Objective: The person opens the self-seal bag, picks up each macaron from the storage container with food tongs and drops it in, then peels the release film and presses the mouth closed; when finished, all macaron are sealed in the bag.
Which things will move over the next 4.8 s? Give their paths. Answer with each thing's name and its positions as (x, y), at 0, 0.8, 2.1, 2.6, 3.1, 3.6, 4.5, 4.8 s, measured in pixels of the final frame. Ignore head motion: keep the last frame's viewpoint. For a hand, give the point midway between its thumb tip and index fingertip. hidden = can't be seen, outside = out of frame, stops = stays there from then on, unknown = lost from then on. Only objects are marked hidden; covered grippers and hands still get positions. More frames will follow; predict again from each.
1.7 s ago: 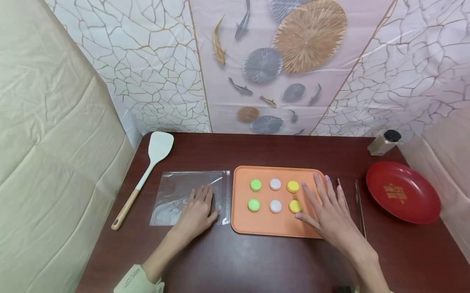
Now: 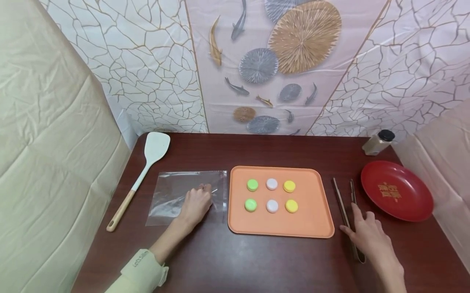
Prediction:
metal food tongs: (350, 216) (356, 206) (312, 203) (270, 204) (248, 198) (225, 199) (207, 196) (206, 197)
yellow macaron: (289, 186) (289, 186) (281, 183) (236, 190) (218, 190) (201, 192) (171, 197) (168, 198)
left hand: (211, 192) (208, 189) (204, 184) stops
right hand: (351, 214) (363, 212) (326, 212) (286, 212) (266, 203) (241, 201) (220, 197) (216, 197)

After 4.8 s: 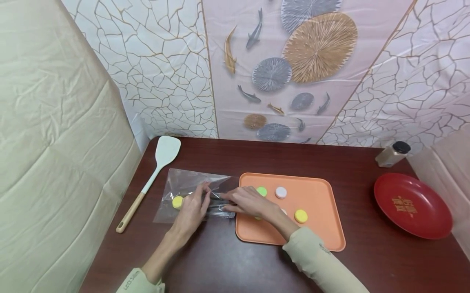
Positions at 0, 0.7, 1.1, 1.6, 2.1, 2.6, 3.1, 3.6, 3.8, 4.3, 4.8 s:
metal food tongs: (215, 202) (232, 208) (265, 210) (320, 219) (343, 235) (346, 238) (338, 232) (316, 224) (298, 222) (264, 212) (239, 203)
yellow macaron: (301, 216) (301, 216) (301, 216) (301, 216) (301, 216) (304, 217) (297, 211) (274, 208) (258, 210) (228, 201) (211, 196)
right hand: (225, 202) (253, 213) (284, 220) (336, 233) (360, 247) (364, 249) (358, 241) (333, 233) (316, 229) (281, 218) (256, 210)

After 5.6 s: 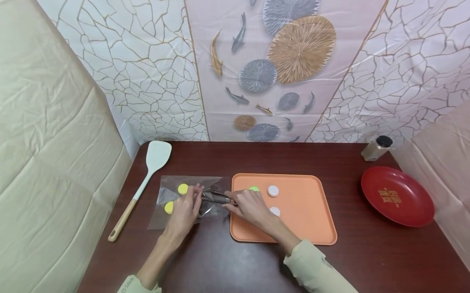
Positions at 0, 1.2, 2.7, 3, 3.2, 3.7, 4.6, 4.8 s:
metal food tongs: (214, 198) (235, 201) (313, 225) (313, 225) (313, 225) (299, 219) (257, 208) (247, 206)
pale lilac macaron: (275, 212) (275, 212) (275, 212) (274, 213) (274, 213) (259, 206) (221, 200) (212, 199)
right hand: (228, 198) (255, 212) (330, 230) (329, 231) (329, 231) (315, 224) (274, 213) (263, 212)

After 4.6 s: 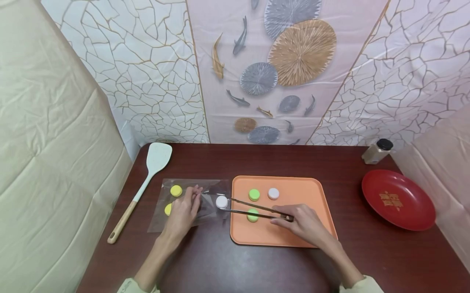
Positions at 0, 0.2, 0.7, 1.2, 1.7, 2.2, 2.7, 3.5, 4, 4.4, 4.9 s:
metal food tongs: (257, 210) (248, 208) (225, 210) (220, 210) (236, 210) (285, 207) (304, 209) (300, 212) (262, 210) (245, 206) (227, 201)
pale lilac macaron: (222, 202) (212, 201) hidden hidden hidden hidden hidden hidden hidden hidden hidden
pale lilac macaron: (273, 194) (273, 194) (273, 194) (273, 194) (273, 194) (273, 194) (273, 194) (265, 195) (226, 201) (213, 198) (201, 195)
right hand: (274, 215) (264, 214) (240, 212) (235, 210) (255, 217) (302, 216) (319, 219) (312, 218) (278, 215) (260, 210) (243, 209)

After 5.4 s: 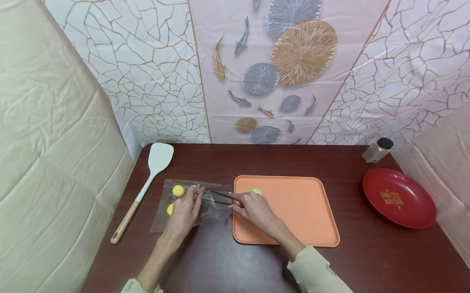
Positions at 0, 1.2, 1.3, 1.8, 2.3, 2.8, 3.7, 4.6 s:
metal food tongs: (221, 199) (288, 217) (291, 219) (294, 223) (291, 223) (286, 219) (246, 209) (235, 213)
green macaron: (255, 214) (255, 214) (255, 214) (255, 214) (254, 215) (249, 210) (215, 202) (204, 209)
right hand: (235, 201) (304, 223) (307, 225) (311, 228) (305, 228) (302, 223) (264, 217) (252, 220)

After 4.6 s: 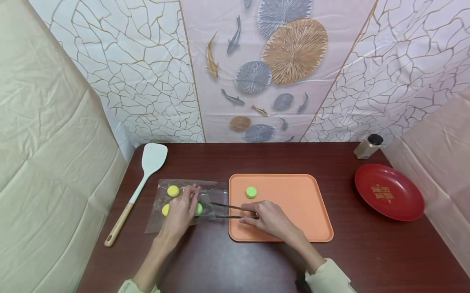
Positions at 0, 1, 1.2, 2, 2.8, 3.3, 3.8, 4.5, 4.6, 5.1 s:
metal food tongs: (230, 212) (282, 204) (282, 204) (256, 204) (228, 196) (231, 199) (325, 195) (347, 208) (345, 211) (343, 213)
green macaron: (251, 192) (252, 192) (251, 192) (222, 197) (202, 191) (201, 193) (201, 193) (201, 193) (201, 193) hidden
left hand: (202, 193) (202, 193) (203, 193) (202, 193) (202, 193) (203, 191) (208, 193) (217, 176) (219, 177) (221, 182)
right hand: (247, 218) (296, 211) (296, 211) (271, 209) (245, 201) (251, 207) (337, 208) (360, 223) (356, 227) (352, 226)

